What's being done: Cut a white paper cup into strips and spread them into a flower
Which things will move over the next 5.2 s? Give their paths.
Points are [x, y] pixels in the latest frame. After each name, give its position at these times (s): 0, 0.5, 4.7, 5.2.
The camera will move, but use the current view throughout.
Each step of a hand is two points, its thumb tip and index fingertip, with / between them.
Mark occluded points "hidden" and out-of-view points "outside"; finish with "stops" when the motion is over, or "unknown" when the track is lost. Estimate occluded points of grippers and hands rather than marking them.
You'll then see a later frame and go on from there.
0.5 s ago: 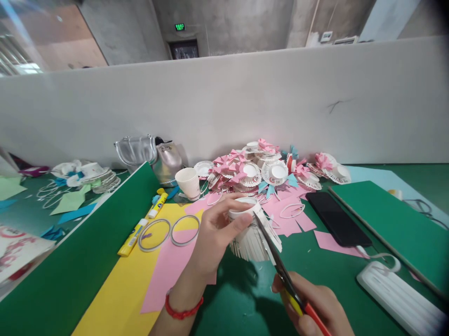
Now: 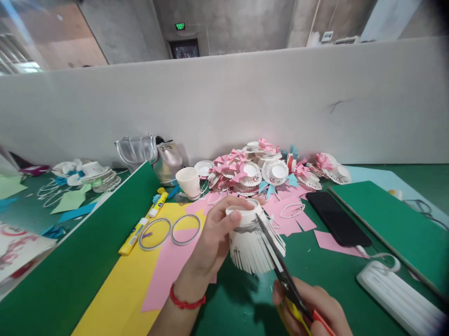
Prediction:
white paper cup cut into strips: [251, 237] [245, 230] [248, 234] [249, 234]
left hand: [244, 210]/[252, 211] [237, 203]/[240, 205] [244, 221]/[246, 219] [245, 222]/[248, 220]

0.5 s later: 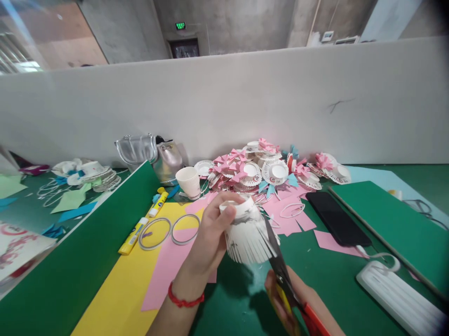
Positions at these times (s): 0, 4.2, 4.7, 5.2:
left hand: [236, 203]/[239, 204] [243, 221]/[246, 219] [245, 222]/[247, 219] [242, 217]/[240, 207]

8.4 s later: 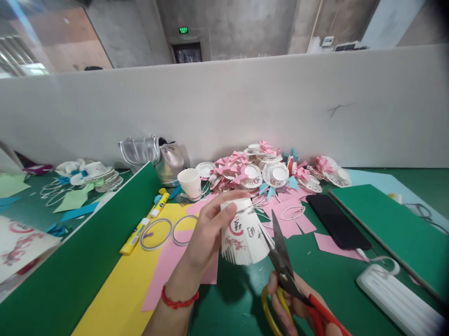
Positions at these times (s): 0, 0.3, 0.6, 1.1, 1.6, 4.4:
white paper cup cut into strips: [242, 231] [220, 218] [223, 215] [248, 278] [257, 299] [253, 308]
left hand: [239, 201]/[244, 194] [212, 190]/[217, 191] [208, 198]/[218, 192] [225, 250]/[240, 242] [243, 263]/[252, 274] [237, 261]/[246, 280]

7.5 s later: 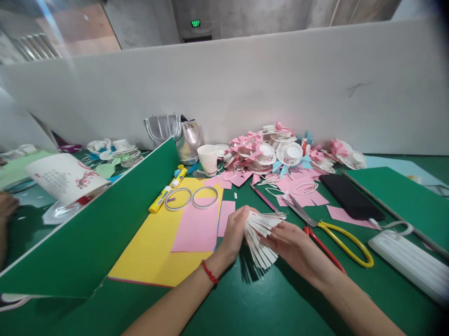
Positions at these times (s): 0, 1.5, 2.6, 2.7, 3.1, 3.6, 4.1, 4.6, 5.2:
white paper cup cut into strips: [260, 236] [256, 222] [261, 234] [260, 235] [267, 233] [264, 232] [259, 236] [262, 231] [260, 232]
left hand: [252, 206]/[258, 220] [245, 211]/[249, 196] [255, 210]/[260, 206] [255, 211]/[261, 207] [252, 216]/[257, 203] [257, 208]/[262, 209] [253, 206]/[258, 210] [253, 208]/[256, 207] [253, 206]/[259, 207]
right hand: [270, 227]/[261, 221] [271, 222]/[263, 221] [272, 221]/[265, 219] [272, 221]/[266, 221] [260, 236]/[254, 229] [263, 232]/[256, 228] [270, 225]/[262, 223] [260, 238]/[251, 226] [260, 234]/[253, 222]

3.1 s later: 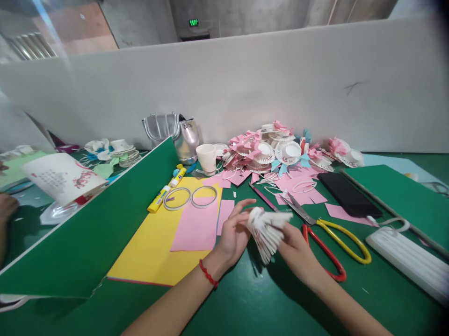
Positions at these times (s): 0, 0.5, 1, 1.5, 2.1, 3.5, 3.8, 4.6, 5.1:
white paper cup cut into strips: [265, 231] [262, 230] [258, 234] [261, 229] [259, 230] [261, 229] [269, 230] [272, 240] [270, 241]
left hand: [251, 214]/[256, 202] [256, 206]/[260, 207] [252, 205]/[257, 209] [252, 206]/[254, 206] [252, 204]/[258, 206] [255, 210]/[256, 205] [259, 214]/[262, 207] [274, 252]/[285, 241] [264, 254]/[285, 241]
right hand: [259, 234]/[253, 227] [262, 230]/[255, 226] [268, 223]/[261, 221] [258, 236]/[250, 224] [259, 232]/[252, 220] unknown

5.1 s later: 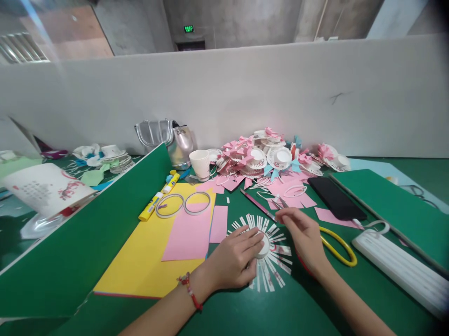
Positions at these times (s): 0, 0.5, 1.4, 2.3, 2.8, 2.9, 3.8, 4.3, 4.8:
left hand: [255, 262]/[275, 248] [256, 256]/[268, 247] [258, 258]/[254, 227] [255, 251]/[255, 257] [258, 251]/[265, 250] [260, 251]/[265, 252] [262, 253]/[269, 250] stops
right hand: [282, 218]/[276, 218] [263, 235]/[252, 233] [262, 236]/[250, 233] [261, 235]/[249, 236] [268, 233]/[254, 230] [270, 235]/[260, 235] [277, 254]/[271, 245] [278, 259]/[269, 247] [276, 260]/[267, 247]

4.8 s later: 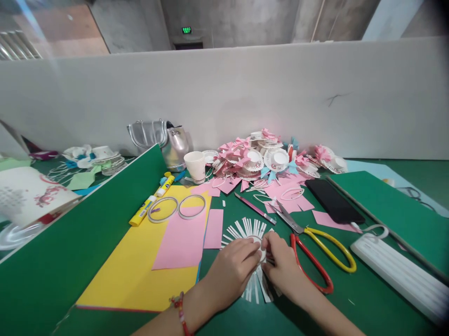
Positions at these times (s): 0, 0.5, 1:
left hand: [258, 263]/[266, 257] [257, 278]/[265, 260] [237, 254]/[250, 251]
right hand: [273, 268]/[264, 254] [265, 266]/[261, 251] [263, 266]/[263, 252]

